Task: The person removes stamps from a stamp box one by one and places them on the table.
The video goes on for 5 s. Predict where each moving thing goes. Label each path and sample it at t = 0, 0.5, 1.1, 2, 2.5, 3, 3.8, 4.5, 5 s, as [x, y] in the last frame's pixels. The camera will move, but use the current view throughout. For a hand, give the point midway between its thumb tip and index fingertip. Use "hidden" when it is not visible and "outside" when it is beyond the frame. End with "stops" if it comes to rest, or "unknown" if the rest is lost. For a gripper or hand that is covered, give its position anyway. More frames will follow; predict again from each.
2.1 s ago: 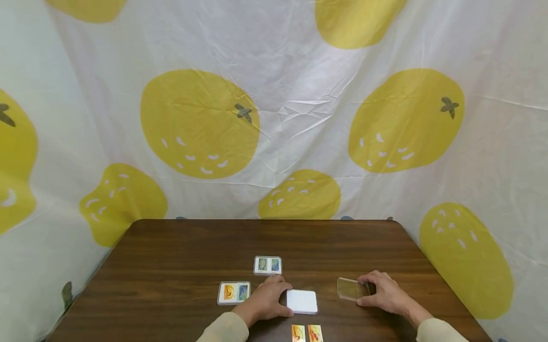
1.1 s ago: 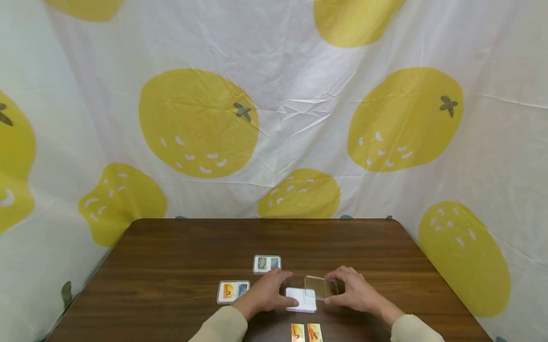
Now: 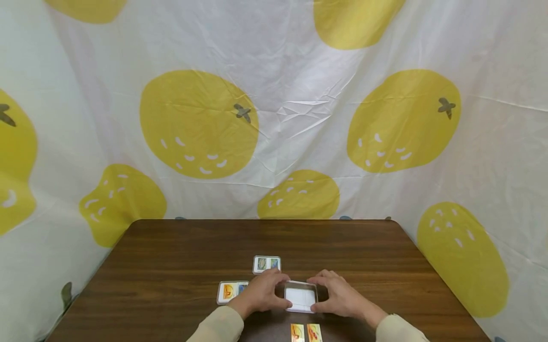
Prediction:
left hand: [293, 287] [292, 292] [293, 292] [293, 293] [293, 293] [293, 293] [291, 292] [290, 292] [278, 281]

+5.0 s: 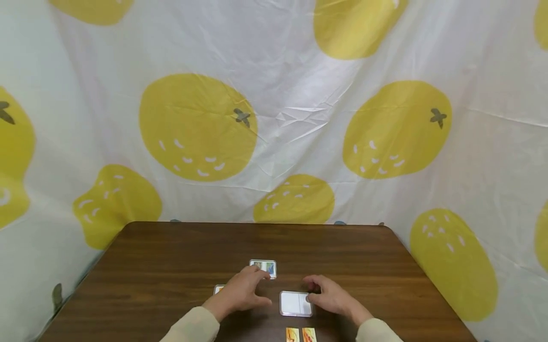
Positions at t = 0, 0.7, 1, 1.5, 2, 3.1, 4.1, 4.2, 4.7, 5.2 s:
left hand: [274, 284] [256, 276] [253, 272] [250, 264] [249, 261] [257, 265] stops
right hand: [306, 284] [301, 279] [296, 274] [290, 266] [288, 261] [275, 264] stops

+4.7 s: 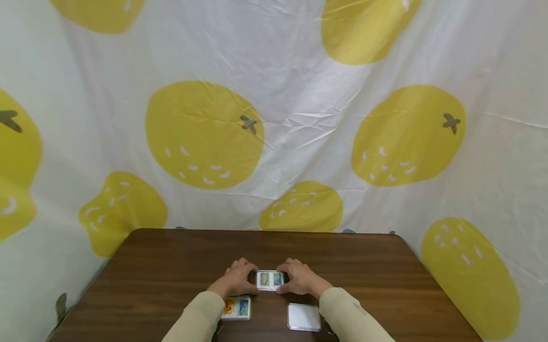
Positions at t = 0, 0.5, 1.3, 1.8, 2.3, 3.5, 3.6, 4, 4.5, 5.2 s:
clear plastic box lid: [271, 279] [270, 279] [270, 279] [271, 279] [271, 279] [272, 278] [272, 279] [273, 278] [280, 276] [294, 276]
right hand: [280, 275] [279, 275] [279, 275] [279, 275] [280, 275] [280, 274] [281, 275] [283, 274] [289, 272] [301, 272]

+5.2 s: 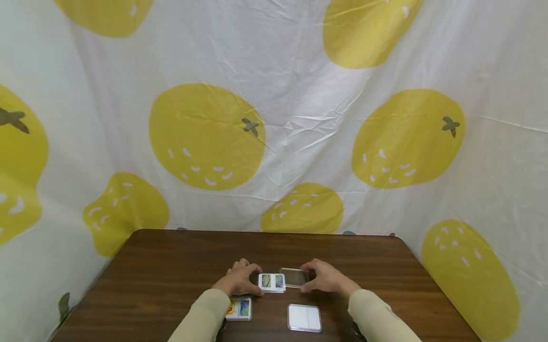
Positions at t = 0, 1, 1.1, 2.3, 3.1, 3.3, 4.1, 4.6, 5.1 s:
clear plastic box lid: [295, 277] [309, 280] [311, 280] [326, 281] stops
right hand: [302, 273] [318, 276] [319, 276] [333, 277] [326, 269] [319, 267] [290, 264] [287, 267] [285, 269]

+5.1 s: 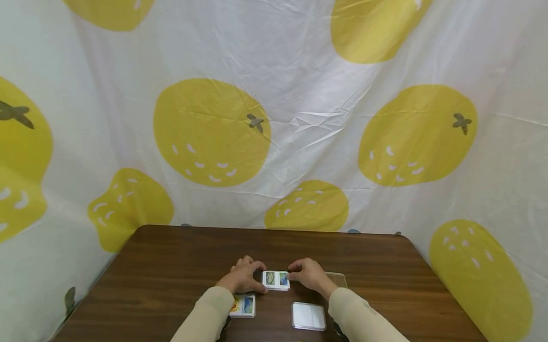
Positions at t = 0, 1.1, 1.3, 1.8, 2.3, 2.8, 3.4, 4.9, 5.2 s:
blue landscape stamp: [283, 278] [283, 278] [284, 278] [283, 278] [284, 278] [283, 277] [282, 277] [280, 297] [280, 302]
right hand: [289, 267] [290, 270] [290, 270] [288, 270] [289, 269] [289, 268] [288, 267] [287, 286] [288, 290]

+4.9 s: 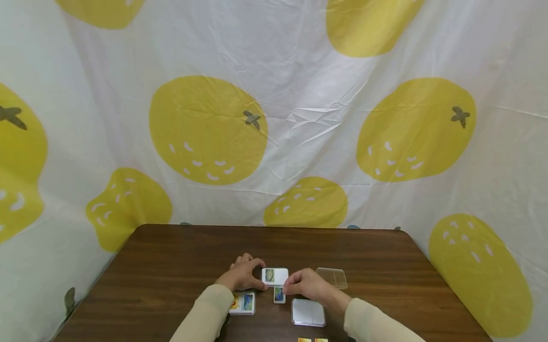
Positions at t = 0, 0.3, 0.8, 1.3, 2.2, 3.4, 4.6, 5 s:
right hand: [287, 283] [287, 287] [288, 290] [286, 291] [284, 282] [277, 266] stops

